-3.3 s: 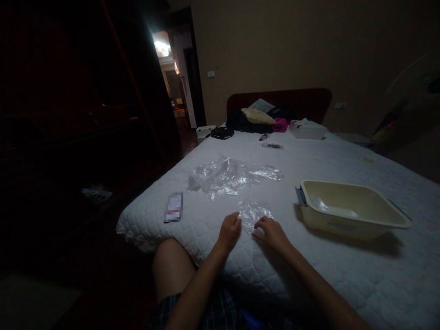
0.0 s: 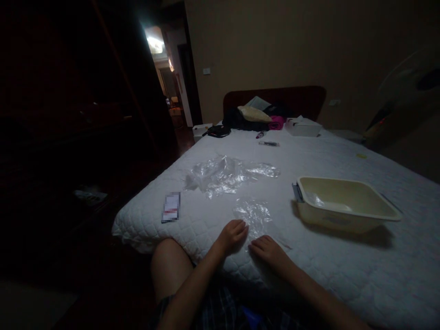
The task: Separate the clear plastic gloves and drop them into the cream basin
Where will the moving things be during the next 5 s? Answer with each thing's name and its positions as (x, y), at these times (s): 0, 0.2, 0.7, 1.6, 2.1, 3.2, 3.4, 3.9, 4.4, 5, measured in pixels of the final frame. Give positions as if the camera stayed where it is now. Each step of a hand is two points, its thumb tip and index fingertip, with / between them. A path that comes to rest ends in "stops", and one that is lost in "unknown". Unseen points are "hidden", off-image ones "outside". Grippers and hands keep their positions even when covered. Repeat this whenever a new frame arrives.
left hand: (245, 235)/(249, 230) (245, 236)/(249, 231) (245, 236)/(249, 231) (245, 238)/(249, 235) (245, 238)/(249, 235) (245, 237)/(249, 235) (244, 235)/(248, 233) (255, 240)/(258, 236) stops
right hand: (254, 250)/(250, 249) (256, 249)/(250, 248) (256, 258)/(250, 250) (258, 230)/(253, 222) (252, 220)/(252, 217) (259, 213)/(254, 211) (273, 225)/(267, 222) (279, 257)/(270, 254) (282, 252)/(271, 247) (269, 235)/(264, 230)

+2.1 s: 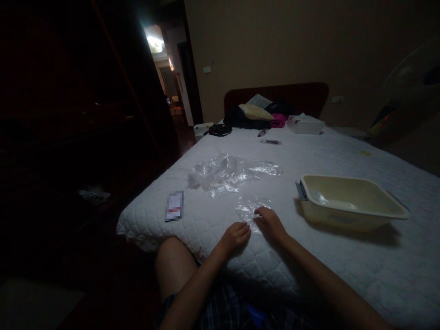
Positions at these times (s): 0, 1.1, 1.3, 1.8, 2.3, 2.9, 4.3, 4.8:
clear plastic glove: (254, 215) (256, 219) (259, 220) (263, 222) (262, 221) (257, 216) (262, 220) (262, 220)
left hand: (248, 236)/(252, 233) (248, 235)/(252, 233) (247, 233)/(251, 231) (258, 238)/(261, 234) (259, 239)/(261, 234) (259, 239)/(262, 236) (257, 238)/(261, 234) (261, 237)/(266, 233)
right hand: (255, 218)/(255, 215) (262, 211)/(257, 209) (276, 223)/(270, 220) (283, 254)/(274, 252) (286, 250)/(275, 245) (273, 233)/(267, 228) (291, 230)/(286, 225) (293, 238)/(286, 234)

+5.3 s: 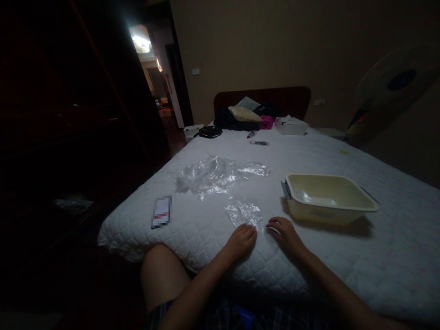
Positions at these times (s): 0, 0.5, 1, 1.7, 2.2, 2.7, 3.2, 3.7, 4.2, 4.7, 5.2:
left hand: (254, 239)/(258, 234) (254, 239)/(257, 234) (253, 240)/(259, 234) (250, 238)/(254, 231) (229, 221)/(230, 216) (234, 219)/(232, 223) (226, 210)/(223, 219) (228, 209)/(227, 210) (229, 211)/(229, 207) stops
right hand: (269, 229)/(266, 227) (265, 227)/(260, 225) (260, 222)/(258, 222) (257, 222)/(257, 220) (267, 223)/(269, 225) (262, 223)/(264, 220) (269, 212)/(269, 216) (259, 210)/(259, 210) (258, 213)/(258, 211) (262, 217)/(260, 215) (263, 212)/(260, 210)

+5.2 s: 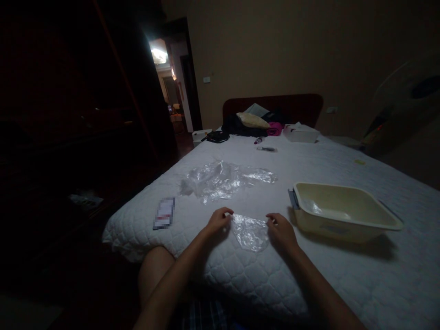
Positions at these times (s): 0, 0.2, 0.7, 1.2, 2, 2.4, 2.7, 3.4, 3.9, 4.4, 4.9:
clear plastic glove: (250, 232) (248, 233) (249, 231) (249, 232) (249, 232) (249, 233) (249, 232) (252, 242) (251, 245) (248, 244) (249, 250)
left hand: (231, 218)/(233, 214) (236, 228)/(237, 230) (225, 217)/(224, 220) (231, 224)/(228, 222) (234, 223)/(231, 220) (235, 223)/(232, 221) (235, 222)/(232, 222) (231, 236)/(233, 237) (230, 243)/(233, 243) (229, 250)/(237, 234) (233, 271)/(243, 254)
right hand: (268, 221)/(265, 218) (262, 228)/(258, 226) (272, 225)/(274, 232) (264, 228)/(266, 232) (264, 229)/(265, 230) (264, 231)/(266, 231) (264, 230)/(267, 231) (275, 243)/(270, 241) (267, 241)/(263, 225) (247, 274)/(245, 247) (259, 267)/(256, 245)

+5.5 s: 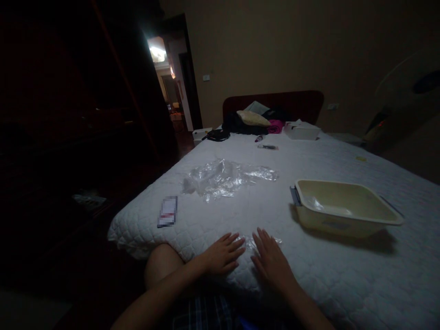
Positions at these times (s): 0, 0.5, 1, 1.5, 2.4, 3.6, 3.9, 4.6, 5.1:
clear plastic glove: (252, 243) (251, 245) (255, 242) (249, 235) (247, 231) (246, 224) (246, 225) (246, 224) (246, 228)
left hand: (237, 267)/(246, 250) (236, 268)/(244, 250) (232, 268)/(239, 246) (238, 267)/(243, 246) (242, 235)/(242, 235) (243, 223)/(242, 229) (241, 219)/(239, 227) (241, 229)/(247, 224) (246, 235)/(247, 226)
right hand: (258, 255)/(256, 236) (259, 264)/(258, 241) (274, 252)/(278, 233) (256, 244)/(248, 238) (254, 236)/(250, 237) (249, 233)/(246, 221) (246, 236)/(248, 223) (252, 236)/(246, 221) (254, 232)/(248, 227)

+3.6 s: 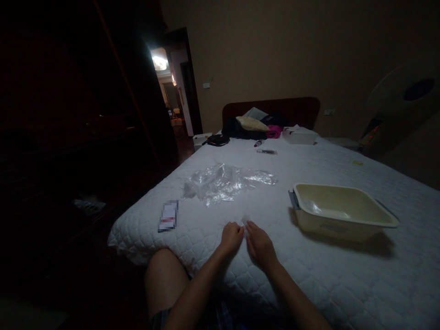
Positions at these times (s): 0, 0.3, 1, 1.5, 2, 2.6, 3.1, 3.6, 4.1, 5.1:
clear plastic glove: (245, 228) (246, 230) (246, 228) (246, 232) (256, 233) (260, 235) (271, 227) (319, 200) (306, 205) (310, 207)
left hand: (243, 227)/(242, 233) (241, 223)/(239, 232) (241, 234)/(247, 228) (246, 240)/(247, 230) (253, 225)/(251, 228) (259, 236)/(255, 235) (256, 233)/(254, 235) stops
right hand: (249, 237)/(246, 225) (246, 240)/(248, 227) (252, 240)/(246, 225) (254, 236)/(248, 231) (259, 221)/(259, 216) (264, 227)/(263, 226) (275, 222)/(275, 221) (322, 191)/(330, 193) (310, 204)/(311, 202) (293, 185)/(292, 187)

